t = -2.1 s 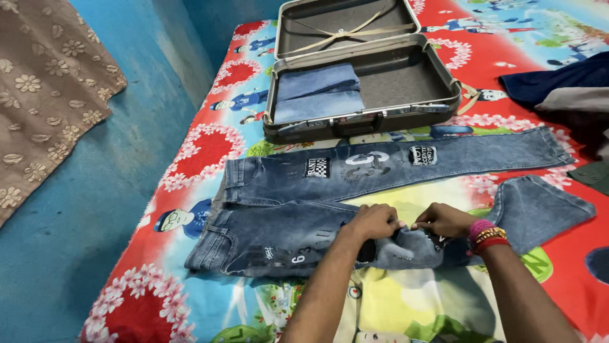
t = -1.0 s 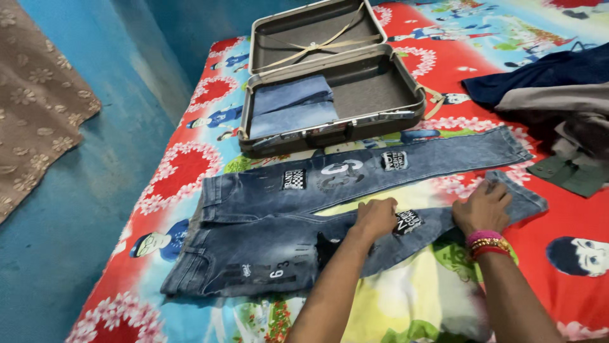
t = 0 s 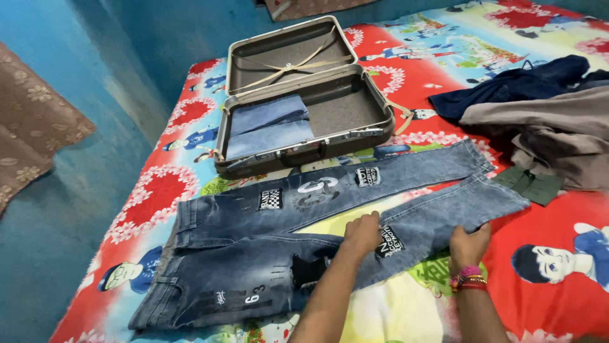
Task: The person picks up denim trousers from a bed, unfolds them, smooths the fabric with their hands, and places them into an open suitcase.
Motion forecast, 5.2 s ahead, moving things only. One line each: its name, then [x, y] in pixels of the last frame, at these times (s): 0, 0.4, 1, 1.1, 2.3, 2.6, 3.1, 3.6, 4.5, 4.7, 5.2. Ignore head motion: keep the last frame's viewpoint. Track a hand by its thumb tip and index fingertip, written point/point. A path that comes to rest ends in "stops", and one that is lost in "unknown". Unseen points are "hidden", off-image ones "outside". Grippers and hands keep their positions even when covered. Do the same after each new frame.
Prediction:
blue jeans with printed patches: [312, 240] [315, 234] [314, 237] [319, 233] [328, 231] [324, 233] [324, 233] [324, 233] [324, 233] [324, 233] [313, 238]
left hand: [376, 234]/[374, 221] [387, 226]/[383, 215] [400, 221]/[397, 210] [407, 211]/[401, 202] [475, 236]/[471, 210] [414, 252]/[402, 223] [394, 251]/[392, 226] [398, 250]/[391, 226] [333, 264]/[328, 239] [311, 244]/[314, 236] [311, 258]/[307, 246]
right hand: [460, 222]/[471, 208] [482, 226]/[512, 213] [537, 224]/[570, 217] [543, 226]/[576, 223] [507, 213]/[515, 188] [509, 211]/[518, 186] [400, 248]/[403, 218] [500, 201]/[514, 180] [332, 262]/[333, 240] [335, 259]/[334, 238] [332, 270]/[325, 260]

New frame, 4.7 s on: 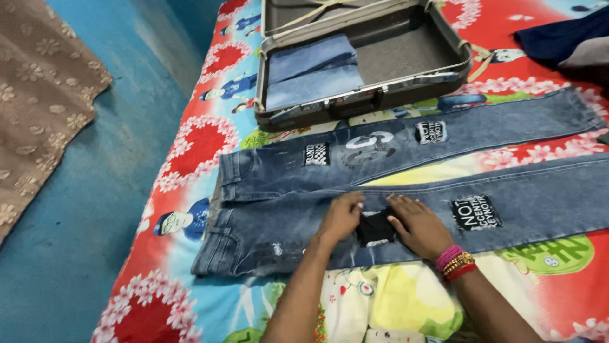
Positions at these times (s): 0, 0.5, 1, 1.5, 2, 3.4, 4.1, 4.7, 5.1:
left hand: [363, 202]/[365, 194] [363, 217]/[358, 204] [354, 206]/[361, 204] [354, 208]/[358, 205] [361, 212]/[361, 209] [404, 220]/[391, 196] [468, 222]/[454, 192] [529, 214]/[509, 177] [530, 218]/[512, 179]
right hand: [391, 219]/[390, 197] [388, 231]/[381, 220] [374, 240]/[372, 225] [363, 237]/[365, 228] [363, 235]/[359, 221] [496, 206]/[496, 178] [525, 199]/[527, 170] [580, 185]/[595, 155] [537, 200]/[535, 168]

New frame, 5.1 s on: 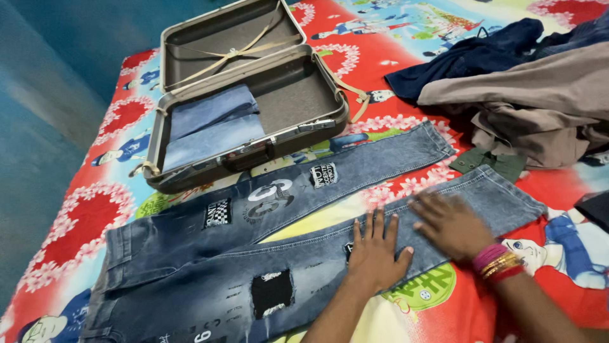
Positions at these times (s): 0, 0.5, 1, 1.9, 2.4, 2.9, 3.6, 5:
left hand: [411, 250]/[392, 214] [453, 241]/[439, 205] [399, 269]/[375, 232] [403, 267]/[380, 231] [355, 277]/[333, 243] [298, 329]/[293, 287] outside/[184, 315] [207, 266]/[206, 252]
right hand: [417, 229]/[410, 198] [463, 202]/[468, 175] [447, 198]/[455, 176] [474, 189]/[486, 166] [361, 253]/[365, 221] [358, 251]/[362, 226] [258, 314]/[263, 281] [231, 283]/[227, 266]

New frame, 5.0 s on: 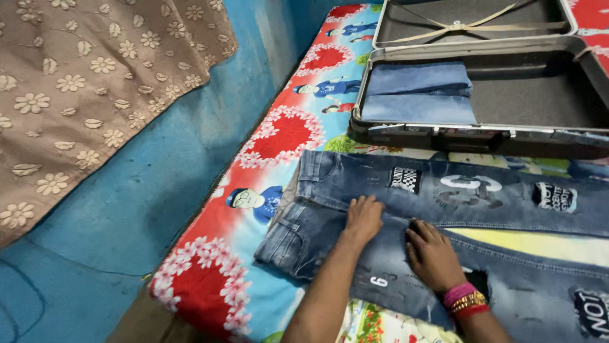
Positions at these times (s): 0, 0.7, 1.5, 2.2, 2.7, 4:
left hand: [379, 218]/[383, 206] [379, 201]/[375, 196] [413, 247]/[407, 223] [488, 279]/[487, 254] [509, 278]/[498, 257] outside
right hand: [409, 247]/[410, 230] [408, 248]/[408, 231] [433, 262]/[437, 237] [491, 281]/[493, 255] outside outside

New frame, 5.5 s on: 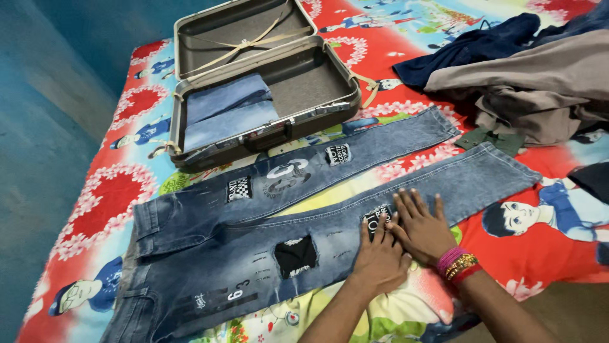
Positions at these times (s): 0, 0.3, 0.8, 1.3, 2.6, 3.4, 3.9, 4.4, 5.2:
left hand: [410, 257]/[401, 226] [414, 255]/[406, 222] [413, 258]/[401, 223] [363, 223]/[357, 210] [224, 242]/[219, 239] [234, 216]/[220, 196] [281, 186]/[273, 170] [316, 164]/[317, 158] [327, 166]/[336, 154]
right hand: [391, 228]/[395, 196] [442, 202]/[448, 171] [475, 178]/[480, 155] [378, 217]/[380, 193] [255, 241]/[252, 217] [266, 186]/[263, 165] [300, 184]/[287, 170] [335, 160]/[340, 153] [337, 158]/[339, 155]

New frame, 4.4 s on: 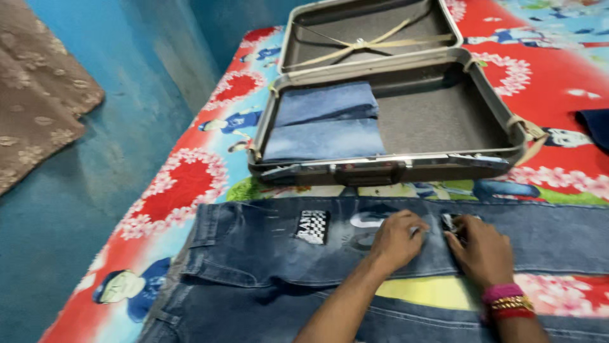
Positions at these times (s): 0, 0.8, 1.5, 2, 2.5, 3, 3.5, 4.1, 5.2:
left hand: [418, 232]/[421, 224] [430, 236]/[449, 224] [441, 224]/[443, 219] [446, 228]/[442, 205] [442, 237]/[440, 207] [455, 231]/[455, 205] [555, 231]/[537, 197] [565, 239]/[555, 208] [505, 254]/[502, 227]
right hand: [446, 233]/[456, 224] [451, 233]/[453, 227] [454, 231]/[449, 224] [461, 218]/[471, 193] [433, 221]/[442, 197] [572, 227]/[589, 201] [559, 217]/[576, 192] outside [491, 212]/[497, 182]

